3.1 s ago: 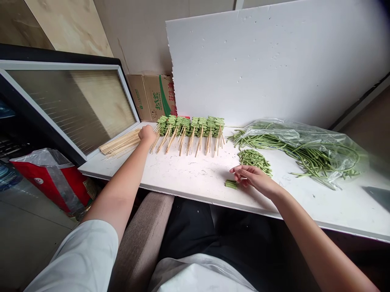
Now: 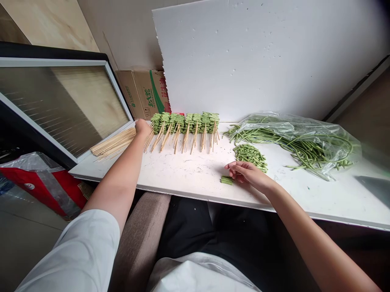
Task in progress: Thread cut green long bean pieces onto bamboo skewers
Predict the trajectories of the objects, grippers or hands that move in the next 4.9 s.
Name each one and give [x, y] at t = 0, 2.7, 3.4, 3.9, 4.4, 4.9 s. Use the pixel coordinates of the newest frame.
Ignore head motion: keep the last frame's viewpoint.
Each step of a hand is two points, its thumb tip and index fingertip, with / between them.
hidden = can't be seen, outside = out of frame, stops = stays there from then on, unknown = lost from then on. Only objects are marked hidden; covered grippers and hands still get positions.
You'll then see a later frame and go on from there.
right hand: [230, 164]/[226, 170] [232, 160]/[227, 166] [230, 165]/[228, 171] [236, 165]/[232, 170] [235, 175]/[234, 177] [229, 182]/[228, 181]

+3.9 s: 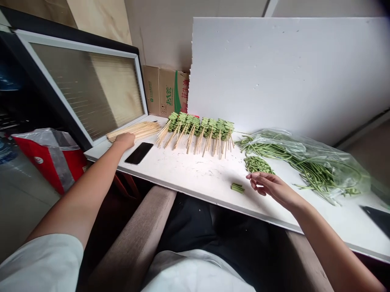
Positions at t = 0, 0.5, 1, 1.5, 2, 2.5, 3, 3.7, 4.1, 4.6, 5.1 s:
bamboo skewer: hidden hidden [146, 104] [198, 141] [227, 175] stops
right hand: [254, 175]/[247, 179] [251, 184]/[248, 186] [241, 190]/[240, 189] [241, 189]/[240, 191] [278, 171]/[271, 168] [278, 172]/[269, 169] [277, 175]/[274, 169] [274, 175]/[271, 170] [272, 176]/[269, 171] [274, 176]/[269, 172] [270, 172]/[267, 171]

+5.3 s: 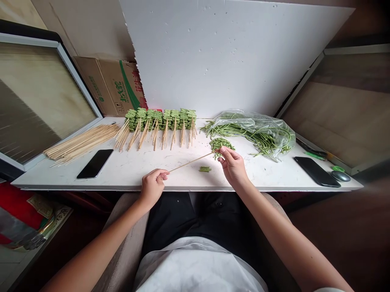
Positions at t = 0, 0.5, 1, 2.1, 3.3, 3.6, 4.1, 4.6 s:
bamboo skewer: [190, 162] [191, 162] [191, 163] [194, 157] [195, 154] [193, 155] [198, 154] [201, 154]
left hand: [160, 175]/[168, 174] [159, 176]/[168, 174] [159, 177]/[168, 175] [167, 168]/[172, 166] [170, 164]/[173, 164] [159, 168]/[171, 165] [173, 166]/[176, 166] [166, 172]/[175, 172]
right hand: [220, 149]/[221, 148] [220, 151]/[220, 150] [220, 151]/[219, 151] [223, 145]/[222, 146] [224, 142]/[223, 146] [219, 145]/[218, 148] [223, 143]/[223, 145] [217, 149]/[218, 151]

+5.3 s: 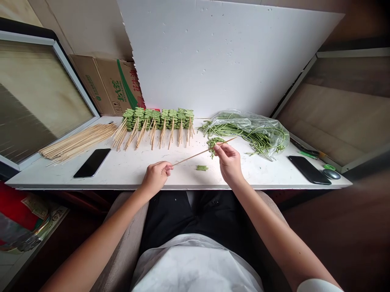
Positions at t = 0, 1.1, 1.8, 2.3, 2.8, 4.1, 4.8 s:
bamboo skewer: [199, 153] [207, 156] [203, 154] [186, 150] [186, 151] [193, 154] [194, 153]
cut green bean piece: [214, 148] [214, 149] [210, 148] [196, 145] [194, 147] [200, 152] [199, 152]
cut green bean piece: hidden hidden hidden [202, 168] [200, 168] [225, 145] [225, 143]
left hand: [167, 168]/[172, 170] [187, 180]/[183, 185] [183, 170]/[182, 176] [167, 162]/[170, 164] stops
right hand: [215, 146]/[215, 149] [215, 147]/[214, 150] [210, 149]/[209, 151] [207, 163]/[203, 161] [202, 170]/[201, 171] [229, 143]/[224, 144] [228, 142]/[224, 143]

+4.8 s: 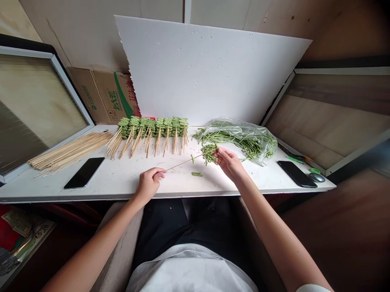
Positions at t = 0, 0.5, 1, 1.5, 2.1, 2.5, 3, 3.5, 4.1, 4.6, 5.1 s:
bamboo skewer: [188, 161] [188, 161] [187, 163] [188, 163] [189, 164] [189, 162] [191, 162] [191, 163] [196, 161] stops
cut green bean piece: [193, 159] [193, 159] [192, 161] [192, 161] [192, 162] [198, 159] [196, 160] [197, 161] stops
cut green bean piece: [216, 151] [217, 149] [216, 154] [215, 155] [214, 156] [216, 153] [210, 156] [206, 159] [209, 156] [205, 157] [203, 158]
left hand: [161, 172]/[165, 172] [160, 171]/[165, 172] [159, 173]/[165, 174] [157, 174]/[165, 173] [158, 175]/[166, 176] [160, 173]/[166, 172] [160, 176]/[168, 175] [156, 178]/[166, 176] [169, 175]/[169, 176] [164, 175]/[170, 174] [162, 179]/[173, 177]
right hand: [219, 149]/[216, 150] [218, 150]/[216, 151] [216, 152]/[216, 152] [214, 154]/[215, 154] [214, 155]/[214, 154] [216, 151]/[216, 152] [210, 154]/[211, 159] [208, 156]/[208, 160] [209, 154]/[209, 157] [207, 155]/[207, 159] [203, 158]/[204, 160]

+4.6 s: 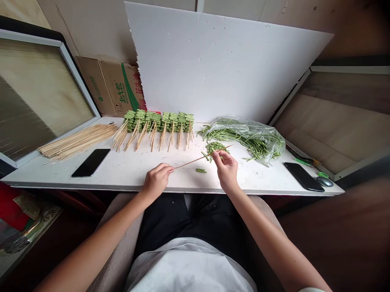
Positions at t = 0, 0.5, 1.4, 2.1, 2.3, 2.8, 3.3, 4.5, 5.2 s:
bamboo skewer: [199, 159] [201, 159] [201, 160] [196, 157] [185, 153] [184, 153] [191, 158] [191, 159] [196, 158]
cut green bean piece: [204, 156] [205, 157] [204, 157] [202, 153] [194, 148] [193, 147] [199, 156] [197, 156] [203, 155]
cut green bean piece: [212, 154] [210, 155] [206, 156] [206, 153] [197, 146] [195, 146] [201, 155] [199, 155] [205, 154]
cut green bean piece: [200, 170] [200, 170] [200, 170] [200, 170] [200, 170] [201, 168] [218, 152] [221, 151] [227, 149]
left hand: [169, 170]/[175, 169] [167, 174]/[178, 172] [162, 176]/[174, 173] [161, 171]/[171, 169] [160, 166]/[167, 166] [160, 165]/[166, 165] [161, 167]/[169, 166] [158, 169]/[168, 167] [166, 170]/[173, 168]
right hand: [214, 152]/[213, 156] [210, 155]/[210, 157] [208, 158]/[208, 158] [208, 157]/[207, 153] [202, 164]/[200, 162] [201, 167]/[200, 167] [225, 148]/[220, 148] [223, 150]/[221, 150] [228, 146]/[227, 148]

